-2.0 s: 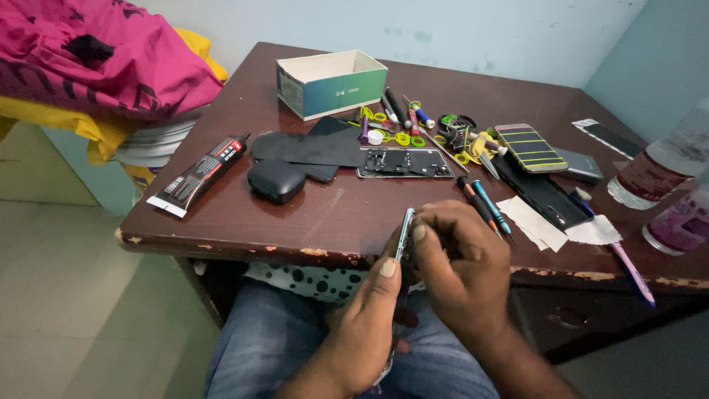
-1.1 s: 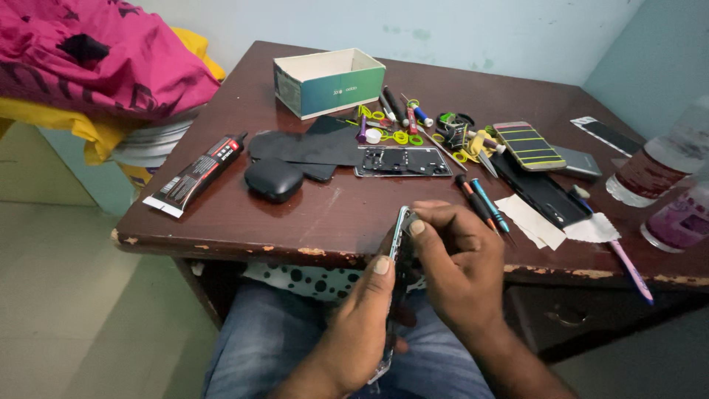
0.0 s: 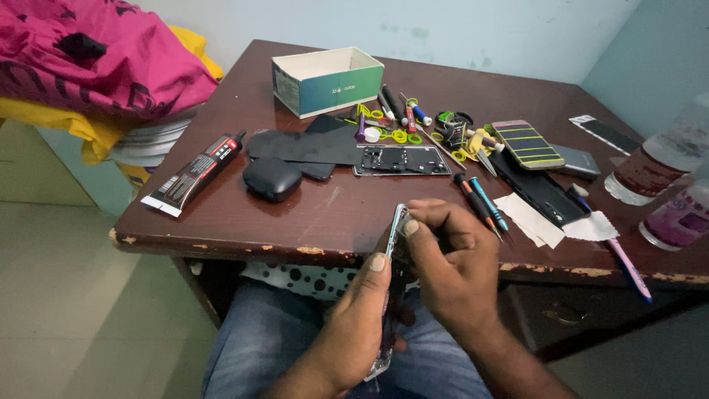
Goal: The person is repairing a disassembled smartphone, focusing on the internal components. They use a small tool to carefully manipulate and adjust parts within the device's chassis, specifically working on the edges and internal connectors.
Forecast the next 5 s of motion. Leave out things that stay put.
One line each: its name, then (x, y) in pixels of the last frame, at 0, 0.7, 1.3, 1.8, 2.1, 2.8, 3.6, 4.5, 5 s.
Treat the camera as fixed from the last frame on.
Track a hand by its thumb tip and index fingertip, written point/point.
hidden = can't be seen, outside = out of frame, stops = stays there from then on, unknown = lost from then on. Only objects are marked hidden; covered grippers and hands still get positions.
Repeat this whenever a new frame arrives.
small metal blade: (404, 223) (403, 227) (405, 221) (401, 227) (401, 232) (408, 229) (400, 239) (402, 234) (403, 229)
right hand: (413, 226)/(410, 217) (412, 233)/(407, 224) (411, 228)/(408, 220) (409, 235)/(404, 228) (410, 239)/(404, 231) (412, 233)/(409, 225) (407, 246)/(403, 240) (407, 241)/(404, 233) (410, 238)/(407, 231)

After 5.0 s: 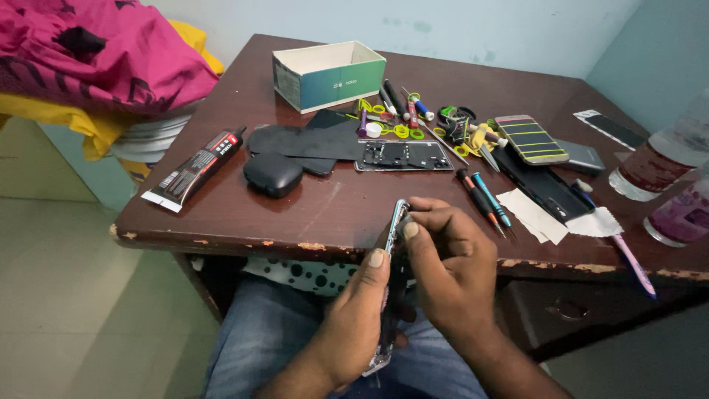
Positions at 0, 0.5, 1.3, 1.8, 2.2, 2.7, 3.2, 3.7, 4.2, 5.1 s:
opened smartphone chassis: (393, 286) (393, 287) (392, 288) (394, 285) (393, 286) (377, 281) (378, 280) (375, 279) (374, 280) (385, 283)
small metal blade: (405, 224) (403, 227) (400, 227) (404, 224) (419, 217) (474, 198) (453, 191) (429, 195) (425, 203) (460, 195)
left hand: (376, 254)/(408, 250) (376, 253)/(413, 254) (376, 252)/(409, 253) (377, 253)/(408, 253) (374, 251)/(412, 260) (346, 242)/(407, 252) (346, 239)/(408, 248) (346, 238)/(407, 248) (344, 240)/(405, 250) (365, 249)/(414, 265)
right hand: (413, 234)/(410, 226) (411, 233)/(406, 228) (409, 231)/(404, 227) (409, 232)/(405, 226) (430, 222)/(427, 213) (472, 205)/(476, 176) (456, 190)/(451, 185) (446, 180)/(437, 177) (434, 183)/(433, 185) (457, 201)/(475, 166)

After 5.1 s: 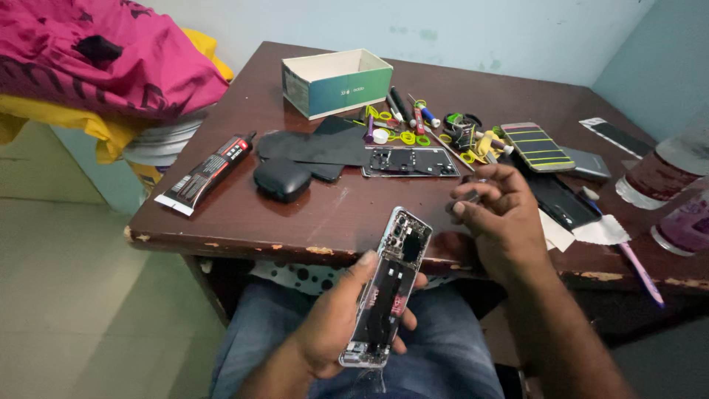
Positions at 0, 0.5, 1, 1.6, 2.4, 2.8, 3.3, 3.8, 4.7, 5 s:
small metal blade: (462, 202) (421, 230) (408, 239) (401, 249) (403, 248) (407, 249) (406, 246) (406, 244) (406, 249) (404, 251)
left hand: (368, 255)/(416, 270) (378, 273)/(407, 250) (380, 269)/(411, 258) (385, 270)/(413, 255) (386, 268)/(412, 251) (388, 268)/(414, 248) (385, 267)/(410, 247) (385, 268)/(412, 254) stops
right hand: (459, 208)/(476, 173) (429, 240)/(424, 206) (420, 247)/(418, 242) (407, 254)/(412, 253) (407, 255)/(409, 249) (411, 254)/(410, 250) (411, 252)/(409, 249) (412, 253)/(409, 251) stops

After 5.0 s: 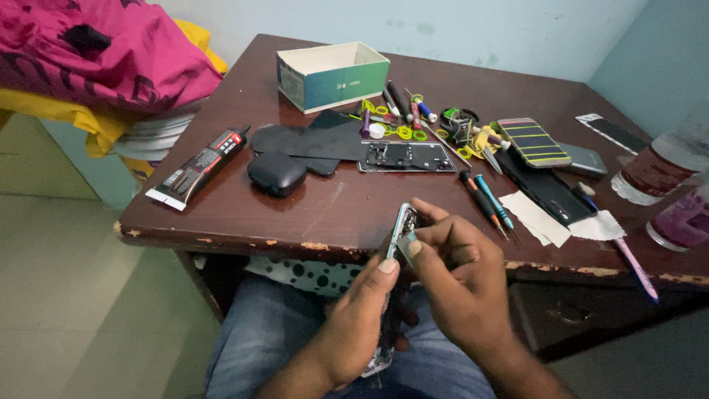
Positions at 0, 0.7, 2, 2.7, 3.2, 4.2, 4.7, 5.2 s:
small metal blade: (407, 244) (405, 246) (409, 243) (404, 249) (406, 242) (406, 239) (411, 241) (436, 230)
left hand: (387, 259)/(414, 246) (387, 260)/(417, 245) (389, 260)/(418, 243) (389, 261)/(419, 246) (388, 258)/(416, 243) (387, 259)/(415, 245) (386, 259)/(413, 243) (349, 239)/(423, 270)
right hand: (415, 247)/(414, 248) (412, 250)/(410, 249) (416, 251)/(415, 252) (410, 254)/(409, 252) (414, 250)/(411, 247) (411, 246)/(413, 247) (418, 244)/(418, 244) (442, 233)/(431, 215)

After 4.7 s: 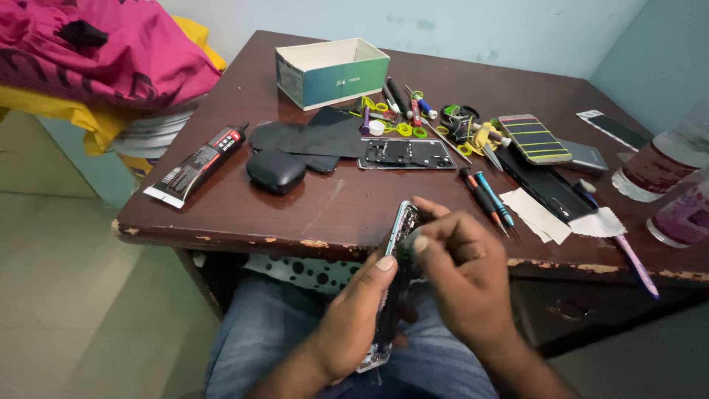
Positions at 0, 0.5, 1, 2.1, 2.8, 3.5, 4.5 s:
small metal blade: (411, 239) (436, 229) (431, 231) (418, 282) (407, 258) (400, 257) (396, 265)
left hand: (386, 258)/(412, 242) (349, 238)/(422, 269) (348, 237)/(422, 261) (388, 250)/(429, 262) (369, 250)/(412, 275) (372, 253)/(413, 277) (374, 253)/(414, 272)
right hand: (418, 243)/(418, 242) (442, 232)/(430, 213) (432, 251)/(429, 206) (424, 297)/(402, 265) (414, 276)/(400, 246) (407, 264)/(400, 252) (400, 270)/(403, 266)

